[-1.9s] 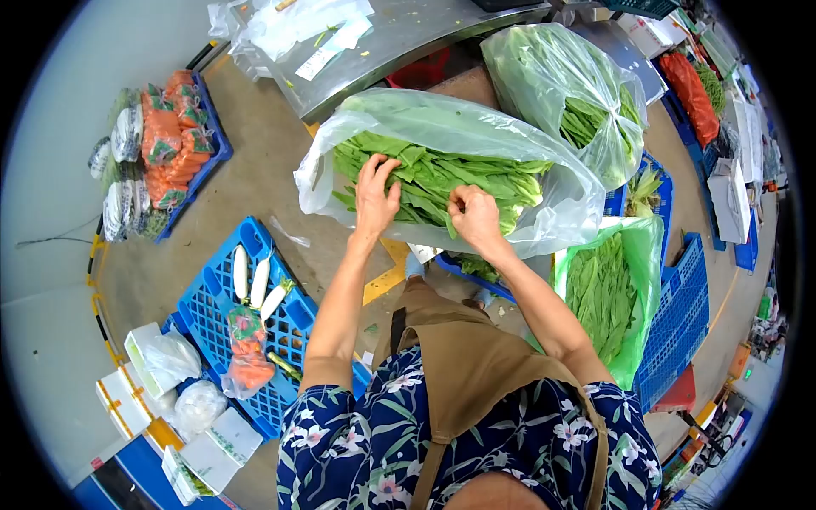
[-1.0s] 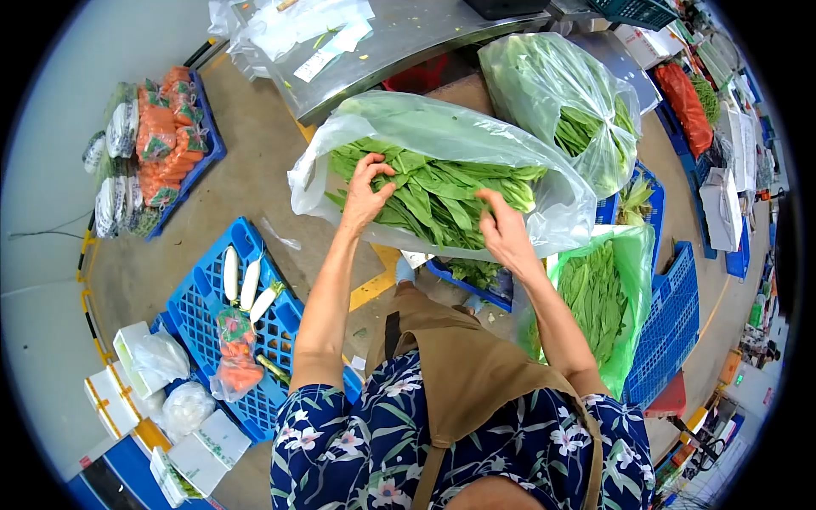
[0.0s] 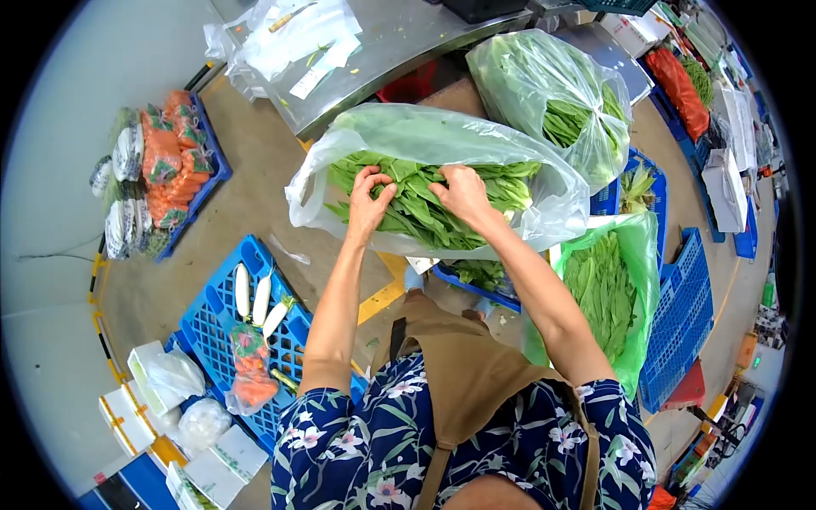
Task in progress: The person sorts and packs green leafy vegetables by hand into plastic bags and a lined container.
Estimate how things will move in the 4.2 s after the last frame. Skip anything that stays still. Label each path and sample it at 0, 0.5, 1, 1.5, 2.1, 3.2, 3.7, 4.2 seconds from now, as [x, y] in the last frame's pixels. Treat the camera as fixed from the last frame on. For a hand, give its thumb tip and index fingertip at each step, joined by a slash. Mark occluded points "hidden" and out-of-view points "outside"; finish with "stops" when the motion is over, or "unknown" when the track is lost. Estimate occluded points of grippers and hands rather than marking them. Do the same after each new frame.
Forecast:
left hand: [393, 187]/[388, 180] [406, 223]/[402, 217] [453, 240]/[447, 239] [536, 298]/[534, 294] [581, 317]/[579, 310] [698, 240]/[711, 239] [590, 372]/[595, 374] [592, 380]/[593, 378]
right hand: [436, 183]/[443, 174] [522, 271]/[517, 274] [526, 262]/[527, 258] [576, 356]/[585, 354] [571, 337]/[590, 338] [594, 374]/[601, 374] [567, 377]/[574, 383] [576, 371]/[562, 382]

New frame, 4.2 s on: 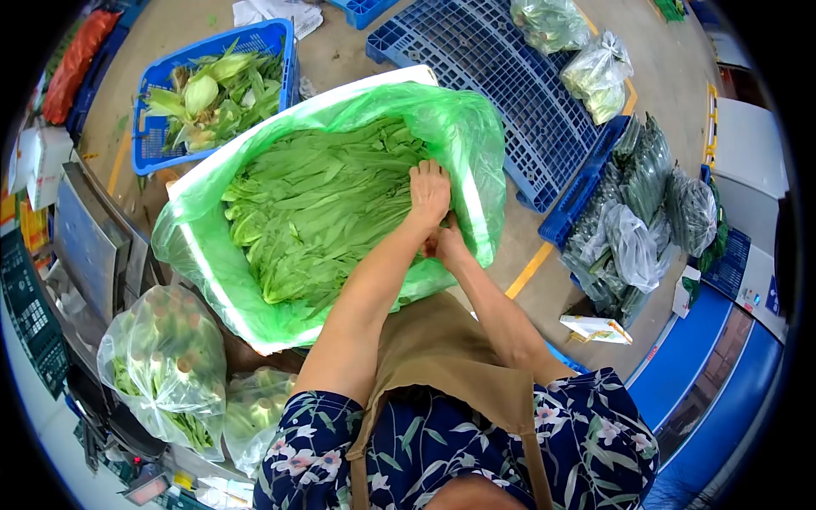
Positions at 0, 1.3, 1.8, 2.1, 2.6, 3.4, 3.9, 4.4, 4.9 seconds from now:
large bunch of long-leaf lettuce: [344, 249] [316, 271] [271, 317] [250, 366] [224, 401] [203, 453] [212, 493] [237, 500] [249, 473]
left hand: [441, 182]/[438, 177] [340, 271]/[304, 212] [150, 356]/[131, 297] [127, 384]/[105, 330] [117, 439]/[92, 405] [156, 496]/[143, 477] outside outside outside/[202, 486]
right hand: [427, 227]/[449, 217] [353, 299]/[333, 263] [240, 257]/[235, 167] [210, 377]/[158, 240] [248, 381]/[226, 379] [267, 444]/[272, 441] [279, 430]/[282, 410] [207, 486]/[174, 454] [194, 487]/[173, 470]

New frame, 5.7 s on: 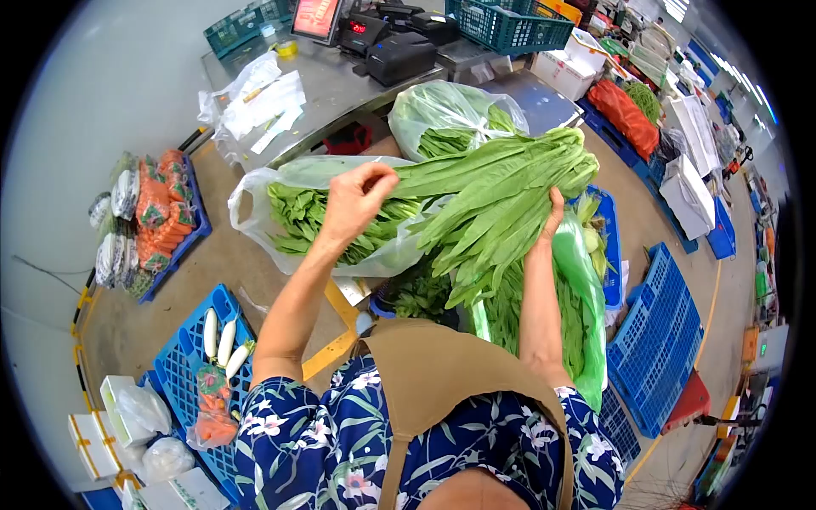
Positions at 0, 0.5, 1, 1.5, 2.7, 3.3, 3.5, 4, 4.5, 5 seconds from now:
large bunch of long-leaf lettuce: [500, 198] [516, 211] [536, 223] [545, 229] [541, 230] [563, 233] [560, 242] [557, 240] [544, 244] [565, 234]
single lettuce leaf: hidden hidden hidden hidden hidden hidden hidden [552, 229] [454, 264] hidden
left hand: [392, 177]/[391, 176] [427, 188]/[421, 187] [417, 168]/[424, 170] [488, 214]/[480, 202] [496, 222]/[508, 220] [531, 247]/[527, 231] [533, 251]/[530, 240] [527, 245]/[526, 245] [500, 265]/[508, 266] [450, 274]/[451, 268]
right hand: [555, 189]/[536, 172] [570, 205]/[550, 183] [583, 225]/[567, 205] [587, 233]/[574, 214] [582, 234]/[563, 211] [583, 248]/[571, 225] [585, 252]/[571, 227] [580, 250]/[565, 229] [586, 251]/[573, 231] [608, 245]/[595, 227]

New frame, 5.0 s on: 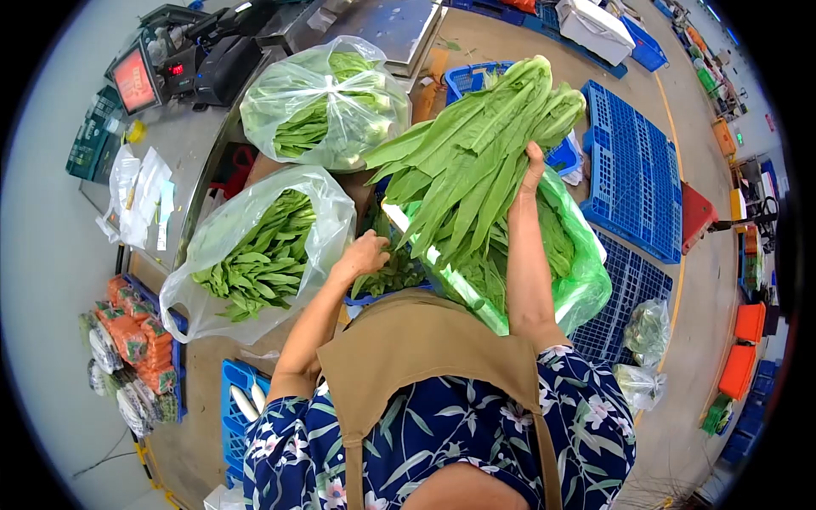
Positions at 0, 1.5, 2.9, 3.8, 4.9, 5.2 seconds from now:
open clear plastic bag of greens: [260, 252] [260, 252] [260, 252] [260, 252] [239, 252] [255, 238]
large bunch of long-leaf lettuce: [474, 153] [350, 181] [329, 214] [325, 265] [295, 277] [298, 268]
left hand: [384, 252]/[383, 244] [275, 135]/[328, 93] [255, 215]/[273, 181] [221, 229]/[252, 239] [207, 218]/[221, 211] [239, 189]/[246, 181]
right hand: [530, 142]/[505, 125] [398, 111]/[415, 65] [358, 172]/[362, 139] [323, 266]/[317, 239] [302, 240]/[298, 238] [305, 235]/[302, 233]

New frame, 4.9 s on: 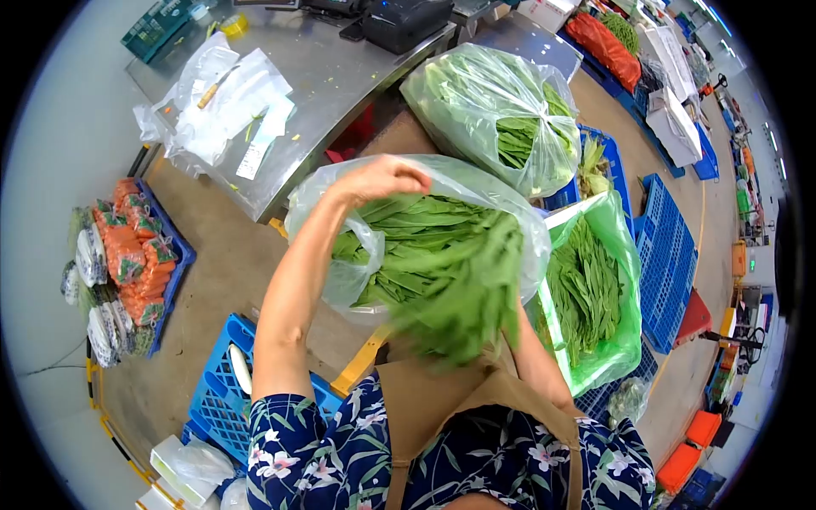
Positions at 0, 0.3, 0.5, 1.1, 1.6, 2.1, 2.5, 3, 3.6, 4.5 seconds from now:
large bunch of long-leaf lettuce: [465, 287] [473, 277] [490, 273] [482, 259] [416, 220] [506, 269] [495, 266] [434, 245] [414, 184] [440, 208]
loose lettuce leaf: hidden hidden hidden hidden hidden hidden hidden hidden [247, 227] [498, 310]
left hand: [424, 188]/[430, 185] [445, 166]/[446, 159] [447, 186]/[448, 178] [460, 161]/[453, 160] [385, 146]/[393, 143] [480, 176]/[483, 174] [498, 168]/[495, 167] [472, 184]/[468, 180] [169, 192]/[204, 142] [464, 270]/[465, 270]
right hand: [496, 255]/[479, 247] [503, 252]/[486, 244] [503, 252]/[487, 244] [493, 243]/[480, 236] [472, 212]/[459, 208] [505, 354]/[509, 327] [512, 356]/[511, 329] [480, 222]/[469, 215] [460, 190]/[445, 196] [585, 311]/[585, 305]

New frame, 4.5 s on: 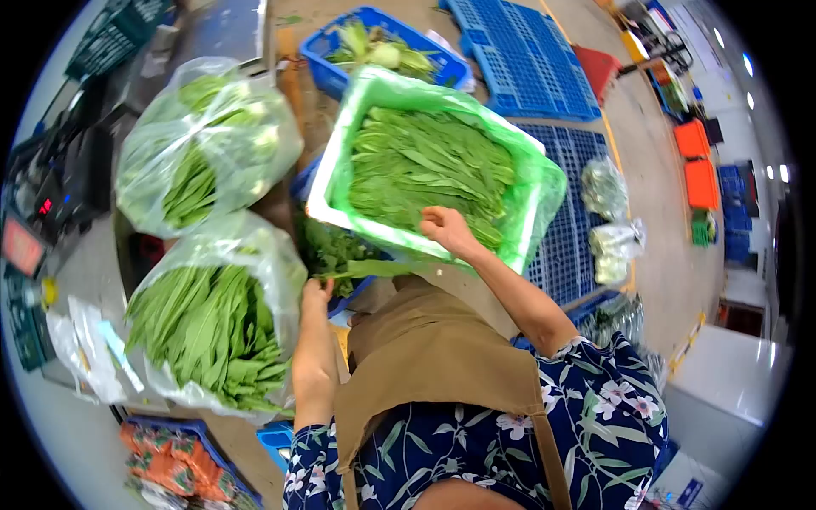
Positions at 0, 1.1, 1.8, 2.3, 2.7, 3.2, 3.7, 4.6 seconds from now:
long-leaf lettuce head: hidden [463, 170] [398, 157] [396, 182] [392, 189] [384, 186] [384, 186] [397, 198]
long-leaf lettuce head: hidden hidden hidden hidden [460, 153] [434, 180] [454, 184] [434, 173]
single lettuce leaf: hidden hidden hidden hidden [369, 200] [320, 235] hidden hidden
left hand: [314, 273]/[316, 271] [452, 190]/[454, 199] [412, 219]/[376, 208] [388, 221]/[368, 214] [372, 227]/[360, 223] [342, 276]/[341, 275] [351, 240]/[336, 233] [402, 222]/[395, 238]
right hand: [422, 222]/[424, 210] [477, 202]/[471, 216] [501, 186]/[508, 164] [505, 182]/[505, 166] [488, 186]/[497, 173] [454, 209]/[445, 212] [474, 214]/[453, 216] [418, 252]/[431, 213]

